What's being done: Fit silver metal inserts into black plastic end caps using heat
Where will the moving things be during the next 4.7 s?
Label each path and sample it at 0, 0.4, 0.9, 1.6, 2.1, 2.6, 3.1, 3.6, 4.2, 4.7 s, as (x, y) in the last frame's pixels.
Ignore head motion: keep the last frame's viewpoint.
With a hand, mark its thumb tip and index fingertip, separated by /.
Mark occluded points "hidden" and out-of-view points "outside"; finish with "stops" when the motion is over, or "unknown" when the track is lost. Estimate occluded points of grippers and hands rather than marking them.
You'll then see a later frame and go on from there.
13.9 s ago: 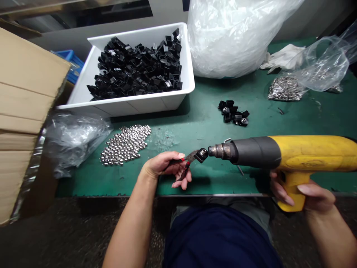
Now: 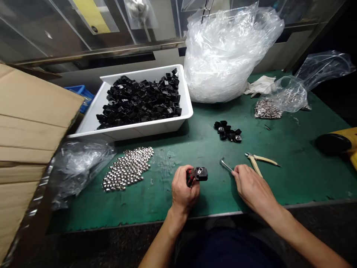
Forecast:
red-handled pliers: (191, 175) (200, 175) (202, 175) (205, 175) (202, 171) (198, 168) (204, 169) (206, 173) (207, 178) (205, 178)
metal hex key: (229, 167) (242, 156) (237, 168) (234, 176) (231, 172) (225, 168) (234, 167) (239, 171) (245, 176) (242, 176)
black plastic end cap: (201, 174) (212, 174) (215, 175) (217, 177) (213, 171) (209, 165) (216, 169) (217, 175) (219, 182) (217, 182)
silver metal insert: (200, 171) (212, 171) (215, 173) (218, 175) (214, 168) (211, 161) (216, 165) (218, 171) (222, 179) (229, 183)
left hand: (193, 175)/(194, 170) (199, 175)/(197, 173) (201, 176)/(199, 173) (209, 180)/(200, 175) (207, 176)/(199, 172) (204, 171)/(197, 169) (209, 173)/(200, 171) (210, 179)/(201, 174) (212, 184)/(201, 177) (210, 183)/(200, 177)
right hand: (234, 172)/(236, 177) (254, 171)/(245, 164) (248, 184)/(241, 174) (243, 189)/(234, 186) (239, 182)/(228, 180) (228, 180)/(218, 176) (241, 178)/(230, 173) (246, 181)/(236, 180) (252, 180)/(247, 193) (250, 180)/(239, 184)

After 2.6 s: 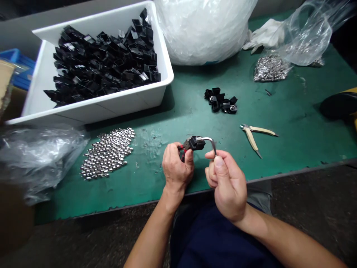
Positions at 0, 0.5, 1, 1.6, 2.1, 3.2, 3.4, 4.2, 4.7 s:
red-handled pliers: (185, 147) (192, 148) (194, 152) (196, 157) (194, 157) (166, 156) (158, 167) (130, 204) (132, 204)
metal hex key: (214, 146) (225, 144) (230, 148) (237, 154) (233, 153) (124, 64) (132, 101) (90, 142) (90, 142)
black plastic end cap: (197, 143) (205, 147) (207, 152) (209, 160) (206, 160) (180, 153) (172, 164) (138, 203) (141, 202)
silver metal insert: (199, 138) (206, 143) (208, 149) (212, 157) (219, 162) (94, 55) (112, 101) (82, 147) (82, 146)
left hand: (190, 151)/(185, 149) (197, 153)/(187, 150) (198, 158)/(189, 154) (201, 163)/(190, 156) (198, 162)/(188, 156) (167, 166)/(172, 158) (155, 179)/(168, 165) (119, 222)/(143, 195) (121, 221)/(144, 193)
right hand: (217, 159)/(205, 156) (232, 156)/(220, 151) (238, 159)/(226, 158) (246, 157)/(239, 172) (243, 157)/(230, 162) (133, 66)/(115, 75) (137, 103)/(128, 111) (84, 149)/(94, 144) (87, 150)/(98, 143)

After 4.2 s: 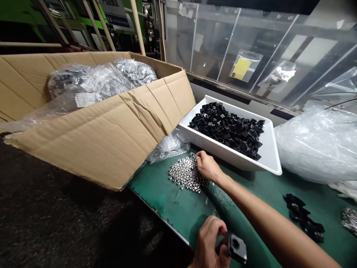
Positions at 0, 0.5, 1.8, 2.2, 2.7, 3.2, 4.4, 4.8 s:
red-handled pliers: (225, 240) (227, 242) (218, 128) (184, 162) (169, 183) (171, 182) hidden (247, 206)
metal hex key: (196, 155) (197, 155) (277, 229) (237, 187) (197, 155) (195, 154) (256, 203) (340, 233)
left hand: (228, 252)/(227, 239) (230, 253)/(229, 238) (222, 135)/(207, 129) (188, 166)/(175, 163) (172, 186)/(163, 179) (174, 186)/(165, 179) unknown
right hand: (193, 157)/(195, 157) (196, 160)/(198, 159) (284, 242)/(272, 235) (244, 195)/(235, 188) (200, 157)/(197, 157) (199, 157)/(196, 155) (266, 214)/(257, 205) (351, 247)/(336, 232)

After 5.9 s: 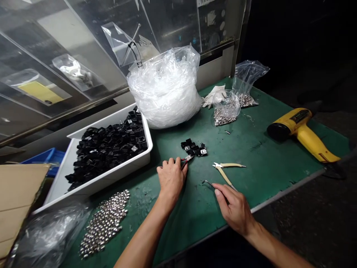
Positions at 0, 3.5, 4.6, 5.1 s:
yellow heat gun: (292, 123) hidden (247, 189) (247, 188)
red-handled pliers: (185, 161) (158, 184) stops
black plastic end cap: (191, 153) (158, 171) stops
left hand: (185, 165)/(180, 163) (159, 188)/(161, 183) stops

